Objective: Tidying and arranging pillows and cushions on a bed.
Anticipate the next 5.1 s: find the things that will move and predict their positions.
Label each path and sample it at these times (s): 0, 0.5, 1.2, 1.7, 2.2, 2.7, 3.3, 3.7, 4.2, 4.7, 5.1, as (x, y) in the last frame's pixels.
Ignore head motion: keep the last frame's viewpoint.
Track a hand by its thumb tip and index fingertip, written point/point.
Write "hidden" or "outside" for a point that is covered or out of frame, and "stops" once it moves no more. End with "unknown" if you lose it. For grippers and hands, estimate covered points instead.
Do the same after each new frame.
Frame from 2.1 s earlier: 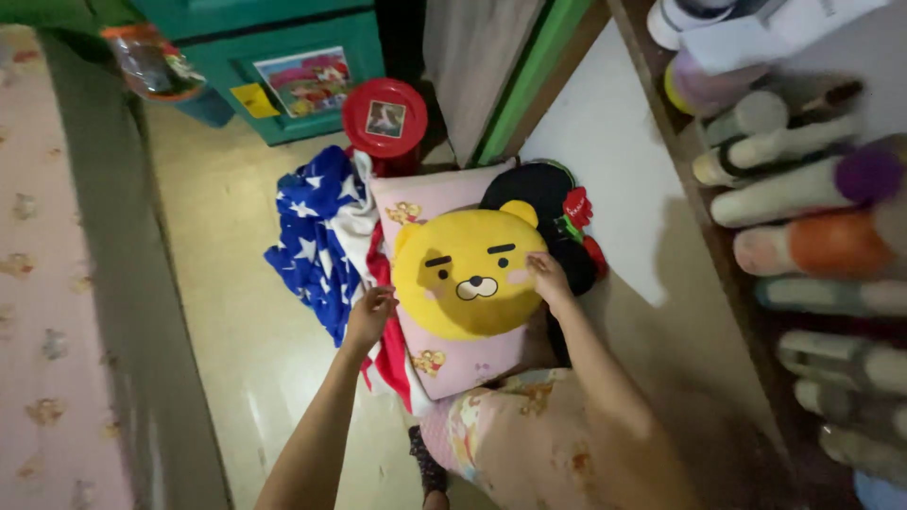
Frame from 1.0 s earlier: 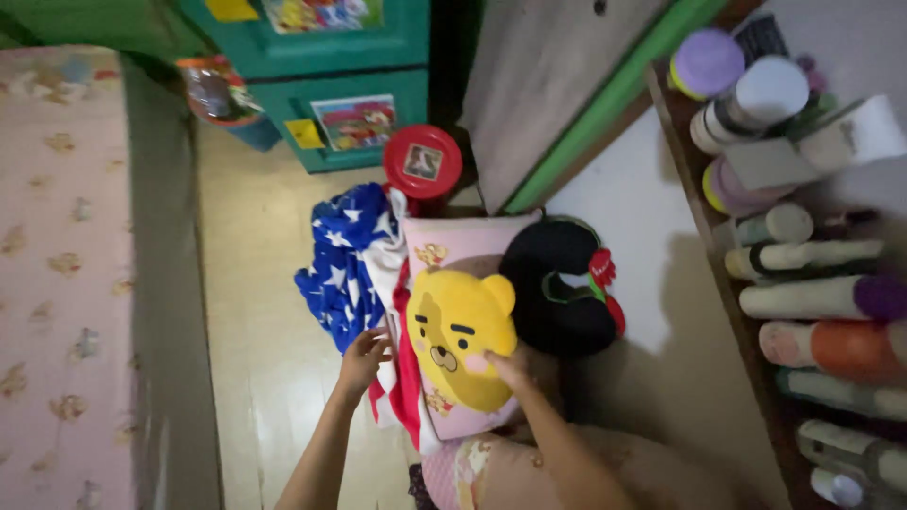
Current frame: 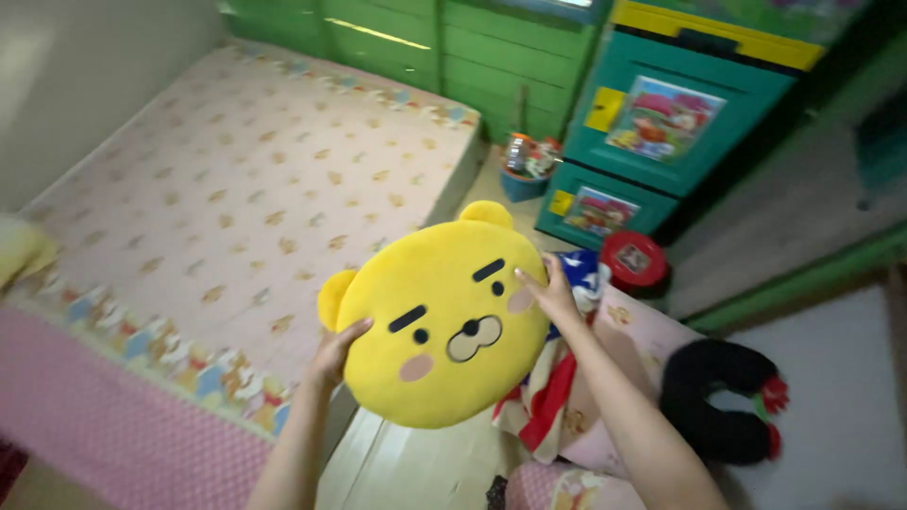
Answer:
yellow lion face cushion: (442, 323) (394, 347) (388, 290) (393, 294) (421, 308) (395, 293) (400, 251) (374, 282) (315, 303) (135, 435) (76, 477)
left hand: (369, 322)/(375, 314) (314, 346)/(327, 329) (318, 298)/(336, 283) (300, 300)/(323, 284) (312, 307)/(335, 301) (291, 261)/(227, 249) (369, 338)/(364, 329) (336, 270)/(291, 231) (237, 383)/(223, 368) outside/(10, 483) outside
right hand: (515, 274)/(535, 251) (346, 339)/(323, 305) (348, 368)/(331, 321) (522, 289)/(510, 305) (522, 236)/(501, 247) (472, 263)/(463, 250) (481, 236)/(470, 227) (461, 257)/(446, 242) (405, 272)/(389, 256) (226, 339)/(235, 313) (112, 398)/(153, 321)

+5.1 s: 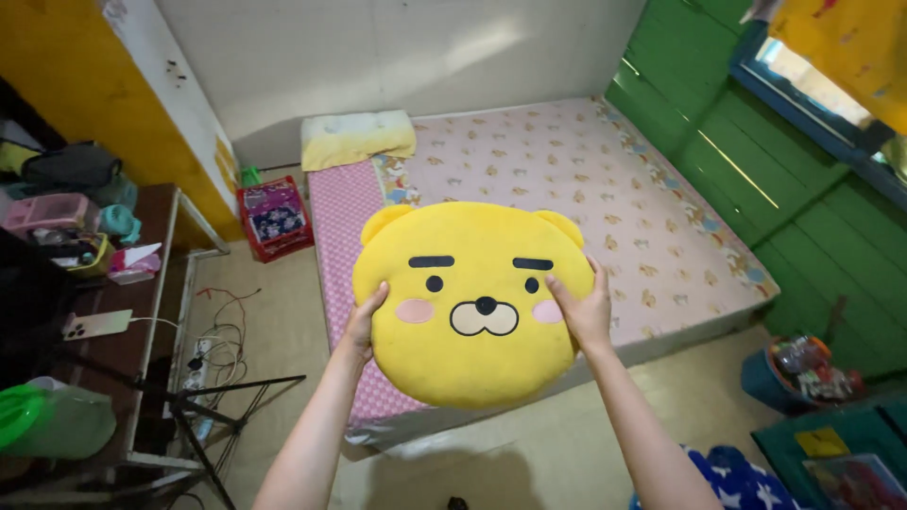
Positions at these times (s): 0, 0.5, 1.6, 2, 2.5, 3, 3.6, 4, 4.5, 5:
yellow lion face cushion: (475, 303) (424, 279) (286, 231) (293, 203) (285, 144) (300, 107) (288, 57) (318, 73) (336, 70) (344, 80)
left hand: (384, 285)/(393, 277) (348, 263)/(353, 260) (191, 214)/(215, 222) (219, 195)/(206, 202) (228, 139)/(211, 142) (267, 114)/(240, 101) (259, 63)/(241, 48) (283, 54)/(285, 71) (308, 67)/(313, 73) (320, 85)/(320, 87)
right hand: (545, 281)/(589, 257) (563, 260)/(558, 261) (374, 218)/(366, 232) (354, 186)/(362, 189) (340, 133)/(355, 138) (329, 112)/(361, 112) (311, 69)/(339, 66) (347, 77)/(370, 78) (360, 72)/(383, 77) (367, 78)/(388, 79)

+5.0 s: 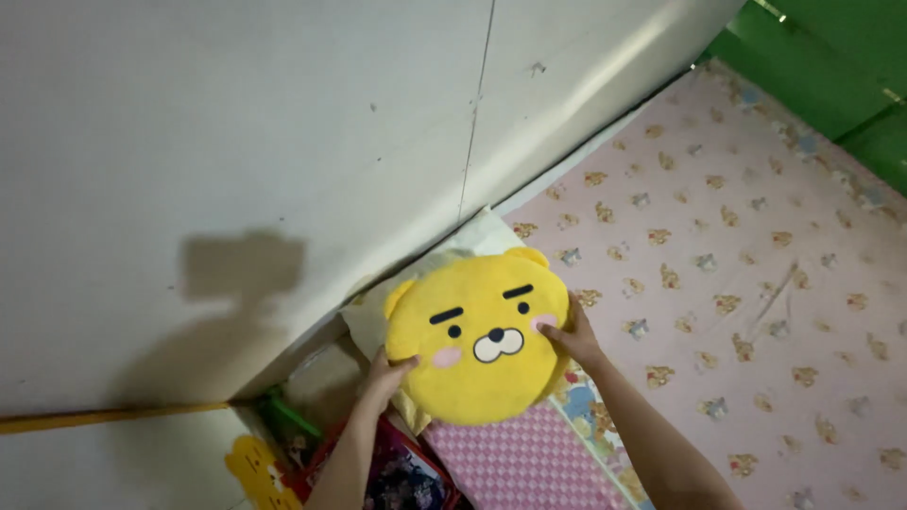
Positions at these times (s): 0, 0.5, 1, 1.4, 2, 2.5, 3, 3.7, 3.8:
yellow lion face cushion: (478, 337) (451, 305) (438, 309) (445, 317) (445, 317) (445, 317) hidden hidden hidden
left hand: (418, 356)/(404, 341) (407, 328)/(396, 319) (410, 351)/(394, 325) (427, 352)/(405, 317) (598, 330)/(593, 277) (861, 495)/(894, 442) outside outside outside
right hand: (539, 324)/(561, 290) (499, 285)/(512, 262) (481, 338)/(479, 306) (525, 360)/(526, 340) (761, 404)/(763, 383) outside outside outside outside

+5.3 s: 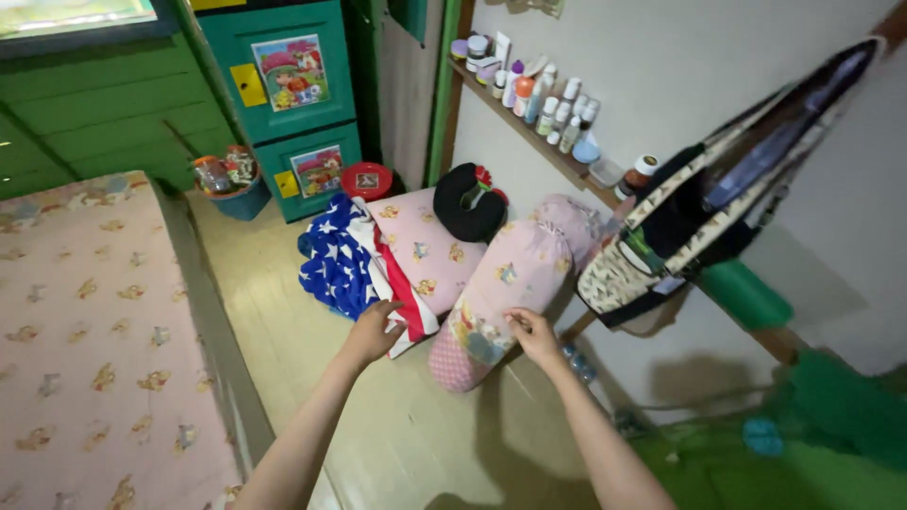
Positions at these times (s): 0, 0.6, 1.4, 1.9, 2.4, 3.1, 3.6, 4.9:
green and black neck pillow: (469, 203) (469, 203) (469, 203) (469, 203) (469, 211) (444, 205) (389, 216) (336, 469)
left hand: (405, 325)/(402, 302) (371, 234)/(367, 217) (440, 182)/(429, 175) (440, 216)/(430, 213) (423, 255)/(413, 252) (425, 247)/(416, 244) (424, 269)/(367, 237) (277, 506)/(270, 497)
right hand: (508, 318)/(504, 313) (477, 222)/(475, 216) (498, 184)/(495, 184) (490, 225)/(494, 220) (494, 228)/(510, 225) (452, 192)/(452, 197) (405, 165)/(397, 177) (287, 488)/(223, 445)

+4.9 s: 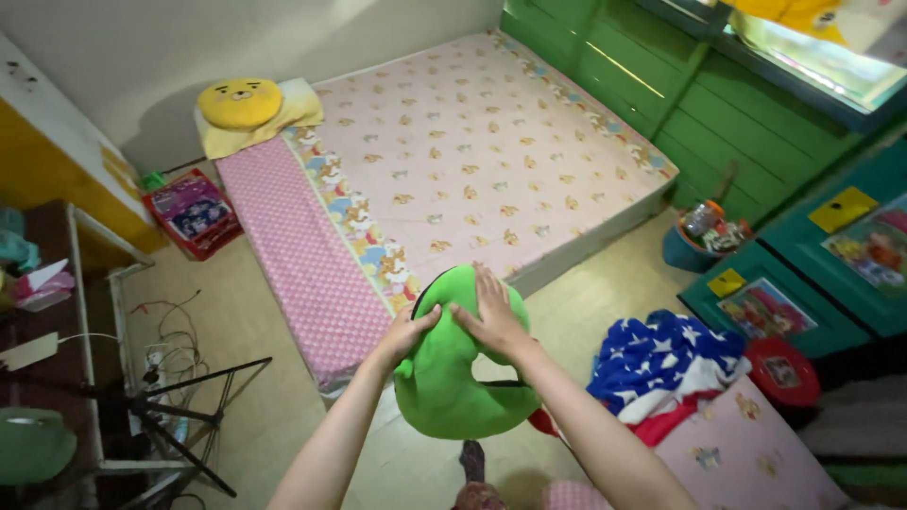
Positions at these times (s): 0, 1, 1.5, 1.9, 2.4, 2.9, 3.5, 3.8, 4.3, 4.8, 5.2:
green and black neck pillow: (463, 354) (383, 258) (223, 223) (175, 204) (174, 151) (199, 108) (191, 84) (199, 71) (179, 61) (187, 56) (207, 52)
left hand: (439, 309)/(445, 306) (316, 214)/(338, 221) (106, 241)/(166, 242) (78, 259)/(130, 247) (146, 196)/(167, 208) (168, 142)/(149, 136) (149, 112)/(144, 115) (156, 94)/(150, 94) (139, 79)/(143, 83) (151, 75)/(155, 79) (181, 72)/(177, 71)
right hand: (451, 313)/(479, 263) (416, 215)/(410, 200) (282, 167)/(258, 175) (231, 148)/(202, 157) (227, 112)/(206, 123) (258, 95)/(245, 100) (245, 64)/(234, 70) (244, 56)/(235, 65) (212, 40)/(210, 53) (217, 31)/(214, 44) (229, 40)/(231, 47)

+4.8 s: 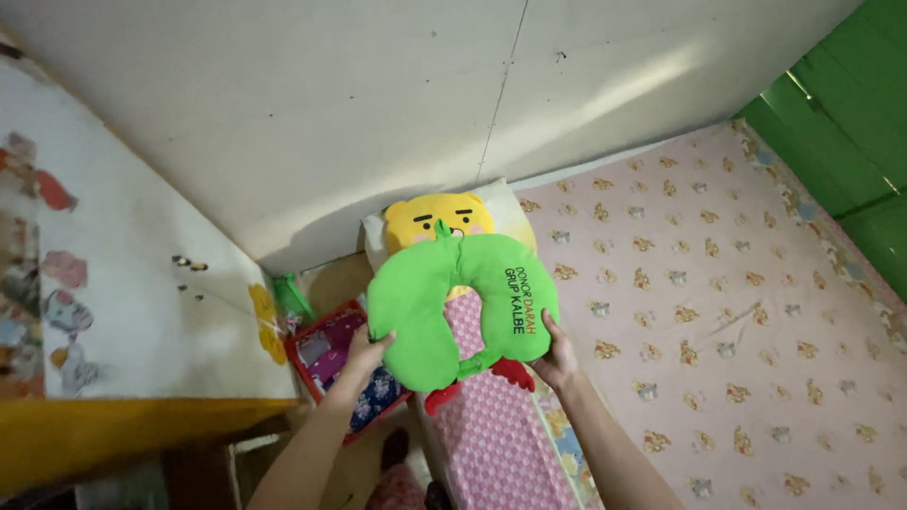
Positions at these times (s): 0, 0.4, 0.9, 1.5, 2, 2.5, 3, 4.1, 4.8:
green and black neck pillow: (462, 309) (451, 239) (439, 219) (444, 226) (444, 226) (444, 226) hidden hidden hidden
left hand: (395, 331)/(391, 321) (402, 260)/(390, 247) (401, 249)/(384, 246) (426, 226)/(427, 220) (555, 238)/(557, 232) (699, 390)/(702, 384) outside outside outside
right hand: (547, 310)/(522, 309) (508, 250)/(501, 253) (478, 254)/(485, 244) (530, 252)/(525, 256) (675, 354)/(663, 344) outside outside outside outside

